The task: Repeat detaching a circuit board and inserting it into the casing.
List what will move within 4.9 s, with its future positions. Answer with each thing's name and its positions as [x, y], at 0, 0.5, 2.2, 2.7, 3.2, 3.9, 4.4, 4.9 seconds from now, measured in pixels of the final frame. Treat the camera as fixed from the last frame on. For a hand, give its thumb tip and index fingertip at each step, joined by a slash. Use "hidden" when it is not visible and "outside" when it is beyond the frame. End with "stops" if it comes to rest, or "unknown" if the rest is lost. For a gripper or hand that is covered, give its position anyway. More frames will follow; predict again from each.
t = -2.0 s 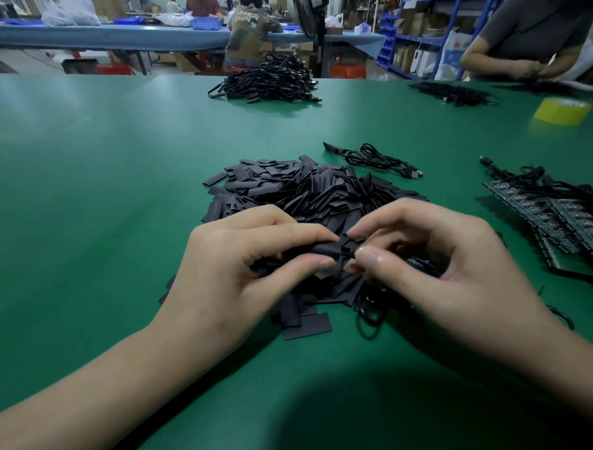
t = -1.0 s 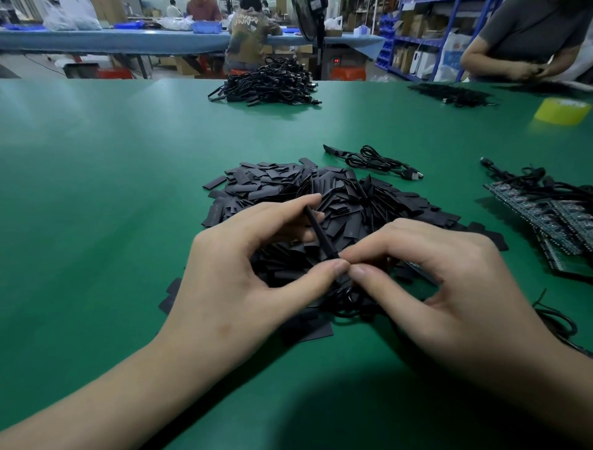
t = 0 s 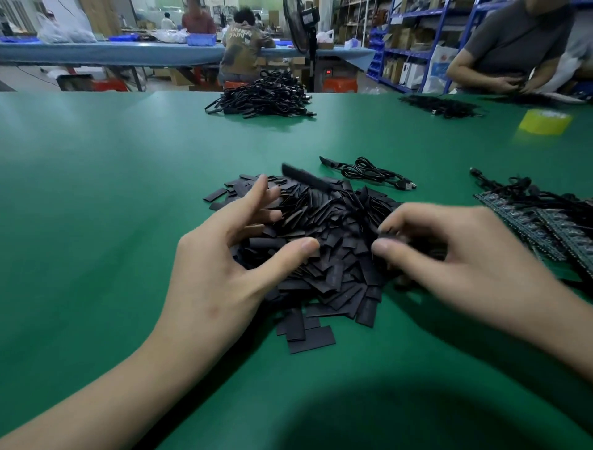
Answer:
black USB cable with small circuit board: [394, 239] [366, 167] [364, 172] stops
black USB cable with small circuit board: [537, 325] [537, 325] [410, 289] [404, 275] [400, 273] [397, 281] [395, 294] [395, 303]
flat black sleeve casing: [304, 177] [323, 151] [321, 170] stops
flat black sleeve casing: hidden hidden hidden [335, 283] [337, 285] [317, 258] [325, 274] [338, 290]
left hand: [317, 245]/[272, 175] [310, 245]/[270, 288] [338, 289]/[335, 276] [333, 296]/[329, 270] [329, 288]/[332, 281] [322, 265]/[315, 250] [333, 280]/[329, 264] [355, 304]/[343, 297]
right hand: [375, 247]/[381, 250] [363, 151]/[380, 141] [348, 280]/[354, 297] [360, 279]/[374, 288] [355, 283]/[370, 276] [372, 253]/[368, 275] [359, 274]/[366, 301] [357, 284]/[352, 306]

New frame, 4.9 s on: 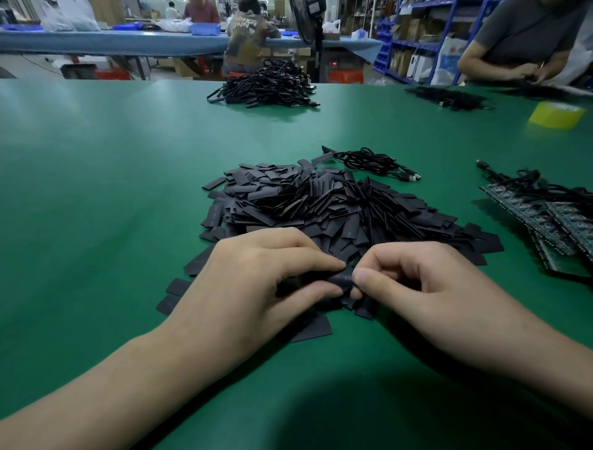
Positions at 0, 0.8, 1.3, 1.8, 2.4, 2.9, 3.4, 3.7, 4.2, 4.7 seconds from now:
black USB cable with small circuit board: [394, 292] [405, 272] [409, 270] [401, 284] [380, 302] [376, 303] [421, 173] [369, 158] stops
flat black sleeve casing: [335, 278] [319, 267] [321, 265] [321, 257] [331, 236] [312, 228] [355, 136] [325, 146] [325, 155] [325, 155]
left hand: [352, 292]/[341, 286] [329, 269]/[329, 250] [327, 265]/[336, 250] [328, 259]/[334, 236] [349, 267]/[331, 203] [334, 251]/[310, 195] [336, 260]/[326, 194] [356, 294]/[327, 249] [364, 289]/[325, 251] [478, 160]/[457, 176]
right hand: [355, 273]/[349, 296] [367, 267]/[361, 263] [371, 262]/[365, 258] [355, 264]/[354, 275] [357, 266]/[349, 270] [349, 289]/[348, 280] [390, 166]/[395, 163] [352, 140]/[359, 122] [371, 204]/[371, 188] [515, 158]/[528, 128]

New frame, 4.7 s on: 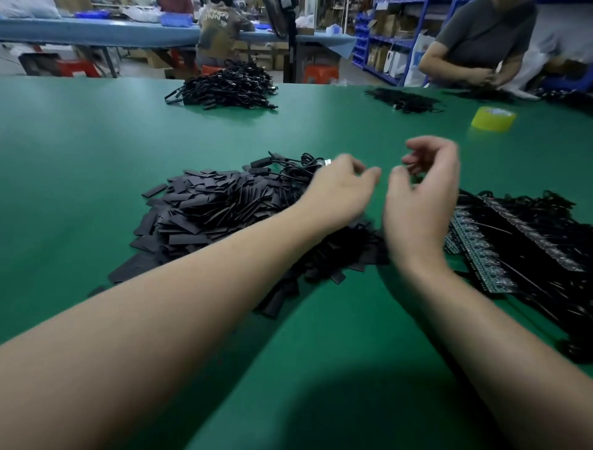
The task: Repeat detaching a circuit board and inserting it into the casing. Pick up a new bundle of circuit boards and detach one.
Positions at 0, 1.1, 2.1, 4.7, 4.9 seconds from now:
green circuit board strip with black cables: [482, 251] [458, 169] [435, 223] hidden hidden
green circuit board strip with bundled USB cables: [536, 234] [512, 201] [503, 163] [305, 246] [286, 265]
left hand: [379, 171]/[368, 184] [440, 153]/[432, 155] [422, 199]/[395, 186] [275, 250]/[297, 266] [247, 257]/[255, 266]
right hand: [402, 171]/[409, 146] [487, 213]/[493, 174] [516, 166]/[510, 158] [344, 240]/[338, 244] [309, 254]/[310, 261]

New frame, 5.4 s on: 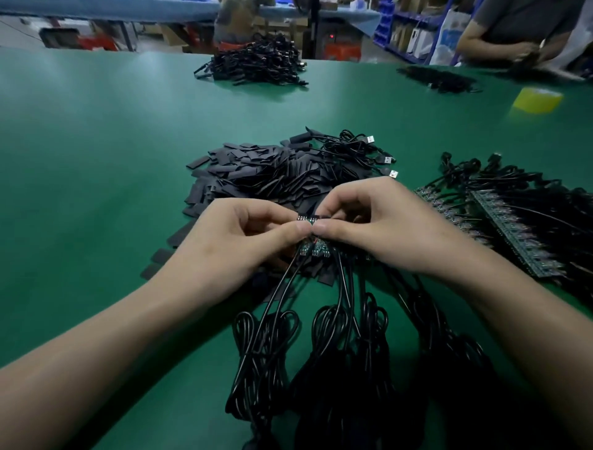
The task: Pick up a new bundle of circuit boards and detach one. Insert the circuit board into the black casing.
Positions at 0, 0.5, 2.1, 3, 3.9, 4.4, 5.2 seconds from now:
green circuit board strip with bundled USB cables: [334, 239] [339, 244] [329, 259] stops
black USB cable with small circuit board: hidden hidden [411, 180] [342, 204] [343, 229] [344, 243] [343, 252]
flat black sleeve casing: hidden hidden [263, 238] [281, 220] [277, 214] [281, 233] [290, 237]
black USB cable with small circuit board: [258, 357] [256, 363] [252, 319] stops
left hand: [311, 225]/[310, 228] [314, 241]/[320, 244] [262, 242]/[264, 235] [286, 228]/[286, 206] [282, 223]/[284, 204] [284, 237]/[291, 214] [296, 244]/[305, 217]
right hand: [309, 226]/[314, 229] [318, 236]/[321, 244] [365, 118]/[370, 156] [332, 188]/[317, 217] [327, 218]/[352, 256] [321, 226]/[352, 265] [316, 229]/[348, 270]

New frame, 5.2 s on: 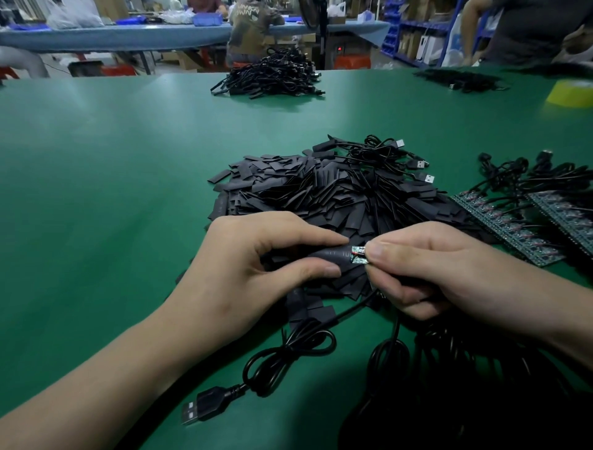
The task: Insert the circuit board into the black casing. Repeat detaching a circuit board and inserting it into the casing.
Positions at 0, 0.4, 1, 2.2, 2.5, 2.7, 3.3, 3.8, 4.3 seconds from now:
black USB cable with small circuit board: [398, 274] [400, 277] [396, 281] [369, 254] [374, 248] [371, 247] [392, 236] [391, 112] [377, 142]
flat black sleeve casing: [331, 257] [338, 256] [339, 258] [327, 216] [331, 210] [322, 203] [299, 185] [336, 102] [333, 134]
left hand: [337, 264]/[346, 233] [341, 259]/[351, 234] [342, 260]/[350, 237] [351, 247]/[324, 190] [348, 240]/[323, 182] [339, 235]/[315, 179] [320, 216]/[288, 162] [319, 242]/[316, 228] [323, 238]/[320, 239]
right hand: [363, 246]/[407, 296] [366, 249]/[405, 299] [362, 253]/[407, 305] [359, 244]/[349, 249] [361, 241]/[350, 249] [355, 251]/[351, 250] [367, 229]/[377, 244] [372, 112]/[384, 109] [379, 253]/[386, 249]

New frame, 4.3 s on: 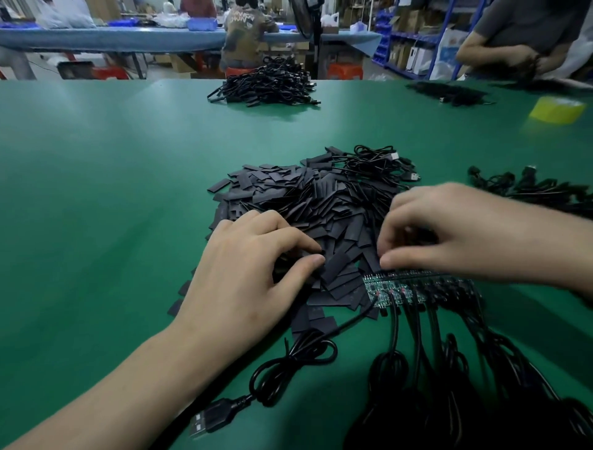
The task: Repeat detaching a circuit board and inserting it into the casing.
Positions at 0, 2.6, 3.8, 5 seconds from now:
black USB cable with small circuit board: [292, 362] [467, 255] [424, 281] [423, 264]
left hand: [325, 251]/[322, 252] [319, 269]/[314, 269] [329, 253]/[329, 240] [339, 259]/[342, 239]
right hand: [379, 267]/[384, 261] [416, 195]/[408, 231] [388, 237]/[383, 280] [374, 260]/[376, 260]

